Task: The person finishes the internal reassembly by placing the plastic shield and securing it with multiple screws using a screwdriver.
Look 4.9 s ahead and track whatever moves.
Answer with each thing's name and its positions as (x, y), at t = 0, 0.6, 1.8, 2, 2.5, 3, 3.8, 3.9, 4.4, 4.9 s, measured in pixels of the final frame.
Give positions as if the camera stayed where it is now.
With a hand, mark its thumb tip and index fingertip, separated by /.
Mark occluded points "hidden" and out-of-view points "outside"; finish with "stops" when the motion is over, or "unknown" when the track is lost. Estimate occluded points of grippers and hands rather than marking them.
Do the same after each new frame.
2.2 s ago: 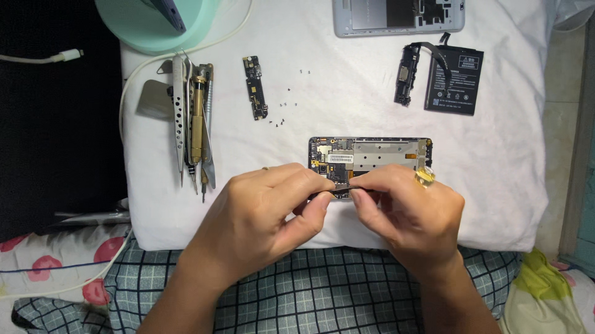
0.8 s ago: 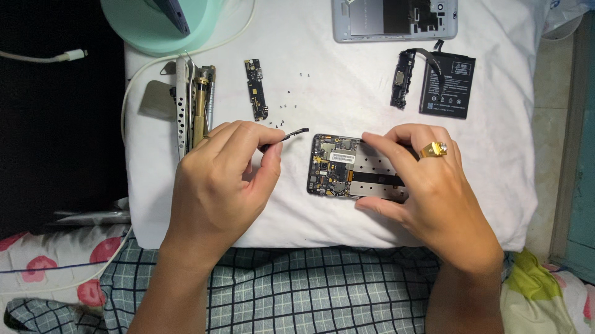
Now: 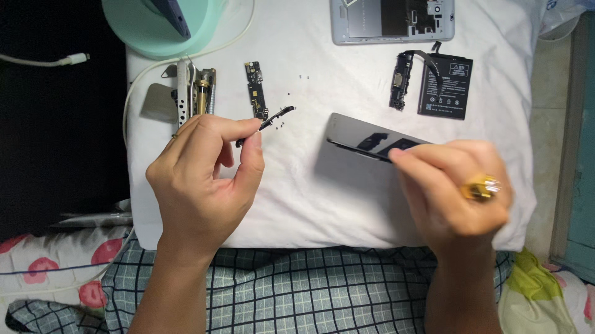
narrow black plastic shield: (267, 122) (286, 145) (260, 120) (257, 120) (321, 147) (343, 190) (331, 198) (330, 198) (321, 190) (323, 186)
opened phone body: (385, 145) (428, 149) (372, 192) stops
left hand: (249, 130)/(254, 131) (272, 149)/(272, 162) (242, 119)/(245, 121) (238, 119)/(242, 121) (294, 148)/(288, 139) (328, 219)/(352, 156) (336, 234)/(330, 161) (331, 234)/(332, 162) (321, 227)/(322, 162) (324, 220)/(327, 158)
right hand: (397, 153)/(394, 153) (453, 153)/(470, 133) (337, 125)/(344, 131) (323, 96)/(330, 105) (337, 164)/(329, 162) (353, 174)/(354, 190) (346, 201)/(342, 186) (345, 198)/(339, 182) (346, 195)/(348, 171) (350, 214)/(345, 166)

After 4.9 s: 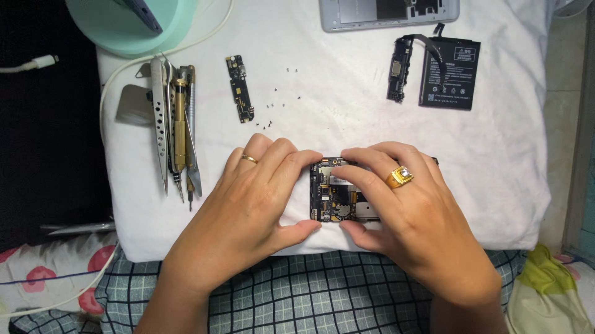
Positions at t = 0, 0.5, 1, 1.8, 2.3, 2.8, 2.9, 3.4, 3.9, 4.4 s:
narrow black plastic shield: (315, 192) (323, 165) (323, 158) (321, 164) (320, 160) (332, 155) (331, 156) (406, 234) (389, 240) (394, 247)
opened phone body: (366, 191) (376, 169) (378, 165) (380, 161) (379, 163) (386, 163) (378, 170) (409, 224) (395, 224) (398, 231)
left hand: (318, 227)/(318, 162) (321, 200)/(329, 137) (325, 201)/(332, 134) (324, 202)/(326, 135) (323, 172)/(329, 120) (325, 186)/(331, 162) (316, 184)/(330, 161) (369, 253)/(379, 225) (333, 242)/(358, 220) (342, 245)/(365, 227)
right hand: (345, 219)/(337, 170) (353, 193)/(369, 167) (352, 186)/(328, 167) (340, 188)/(322, 166) (350, 190)/(324, 168) (341, 184)/(343, 169) (326, 185)/(337, 168) (430, 237)/(418, 215) (411, 250)/(406, 221) (448, 273)/(409, 228)

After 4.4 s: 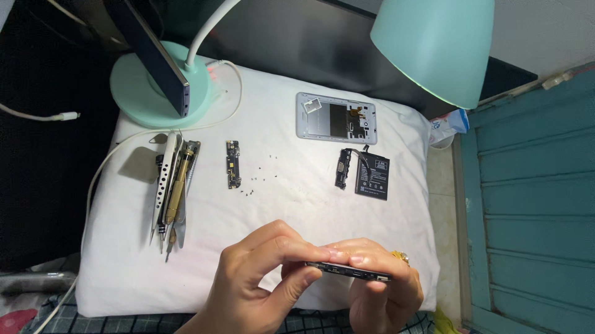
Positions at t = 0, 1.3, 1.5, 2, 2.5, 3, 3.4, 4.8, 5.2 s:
narrow black plastic shield: (349, 272) (351, 280) (353, 277) (354, 271) (329, 220) (299, 207) (278, 213) (270, 215) (270, 215)
opened phone body: (349, 268) (347, 275) (351, 271) (352, 265) (339, 233) (328, 225) (314, 227) stops
left hand: (318, 268)/(332, 257) (325, 290)/(332, 270) (321, 283)/(326, 268) (316, 274)/(326, 260) (295, 240)/(299, 233) (290, 234)/(284, 232) (276, 220)/(276, 206) unknown
right hand: (379, 288)/(356, 263) (367, 290)/(350, 271) (383, 288)/(349, 265) (388, 282)/(351, 262) (303, 237)/(362, 207) (310, 250)/(320, 193) (304, 255)/(302, 202) unknown

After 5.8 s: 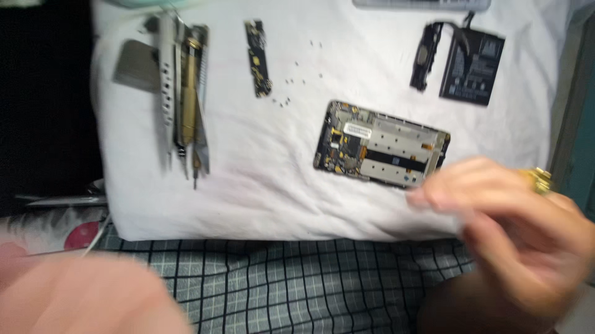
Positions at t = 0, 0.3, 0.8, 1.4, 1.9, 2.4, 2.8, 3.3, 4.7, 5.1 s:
narrow black plastic shield: (323, 135) (323, 135) (323, 135) (331, 144) (333, 144) (332, 144) (334, 144) (337, 148) (371, 162) (371, 162)
opened phone body: (381, 146) (379, 150) (369, 145) (376, 152) (379, 151) (367, 154) (369, 147) stops
gold screwdriver: (189, 104) (189, 104) (189, 104) (189, 104) (189, 104) (189, 104) (189, 104) (189, 104) (224, 68) (237, 61)
left hand: (160, 186)/(203, 157) (248, 117)/(279, 114) (185, 69)/(195, 61) (253, 107)/(260, 106) (246, 116)/(252, 113) (322, 177)/(303, 178) (329, 175)/(311, 174) (329, 177)/(337, 112) (212, 51)/(206, 39) (250, 68)/(237, 48)
right hand: (438, 216)/(423, 219) (355, 188)/(379, 113) (369, 182)/(372, 129) (358, 175)/(334, 151) (363, 172)/(335, 157) (354, 168)/(340, 151) (349, 170)/(342, 156) (348, 175)/(345, 164) (346, 178)/(344, 168) (346, 176)/(346, 169)

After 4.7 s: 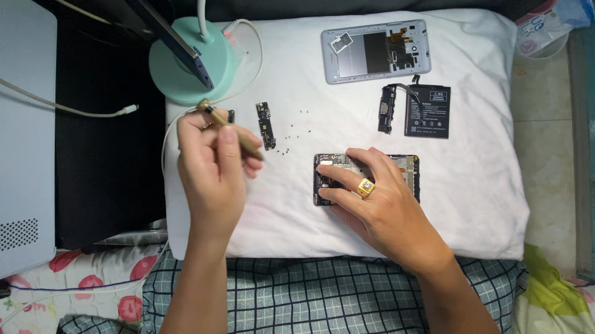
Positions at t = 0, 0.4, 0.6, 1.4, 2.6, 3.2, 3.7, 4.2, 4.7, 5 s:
gold screwdriver: (236, 135) (244, 130) (243, 130) (276, 149) (298, 162) (287, 155) (303, 152) (308, 151) (314, 149) (317, 149)
left hand: (227, 128)/(224, 122) (251, 134)/(243, 123) (249, 134)/(242, 123) (284, 150)/(271, 139) (309, 163)/(293, 150) (302, 165)/(283, 137) (309, 162)/(295, 136) (316, 160)/(320, 142) (316, 148)/(323, 128) (313, 146)/(321, 125)
right hand: (327, 201)/(326, 194) (327, 200)/(327, 194) (328, 200)/(327, 194) (325, 215)/(325, 200) (328, 193)/(334, 191) (323, 207)/(327, 182) (327, 210)/(340, 200) (326, 209)/(336, 198) (321, 203)/(319, 192) (320, 202)/(319, 197)

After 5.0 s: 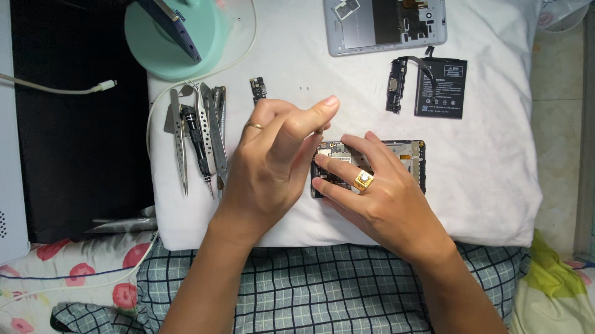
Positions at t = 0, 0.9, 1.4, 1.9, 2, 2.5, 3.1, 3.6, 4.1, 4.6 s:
narrow black plastic shield: (315, 171) (315, 171) (315, 171) (365, 172) (404, 195) (396, 213) (380, 206) (385, 203) (350, 139) (315, 164)
opened phone body: (369, 169) (367, 169) (368, 168) (395, 178) (401, 194) (371, 195) (363, 190) (371, 191) (373, 184) (369, 169)
gold screwdriver: (321, 131) (313, 132) (313, 128) (304, 168) (327, 193) (307, 223) (297, 213) (302, 223) (200, 125) (252, 113)
left hand: (316, 128)/(327, 104) (318, 133)/(322, 109) (316, 136)/(310, 101) (340, 195)/(334, 161) (370, 224)/(363, 189) (357, 224)/(359, 210) (346, 217)/(346, 198) (345, 222)/(349, 204) (184, 110)/(220, 118) (256, 113)/(258, 107)
right hand: (322, 189)/(321, 184) (323, 189)/(320, 182) (321, 192)/(320, 182) (343, 210)/(400, 182) (361, 221)/(470, 193) (407, 226)/(391, 199) (410, 217)/(372, 194) (439, 207)/(378, 189) (370, 148)/(378, 106) (345, 192)/(324, 153)

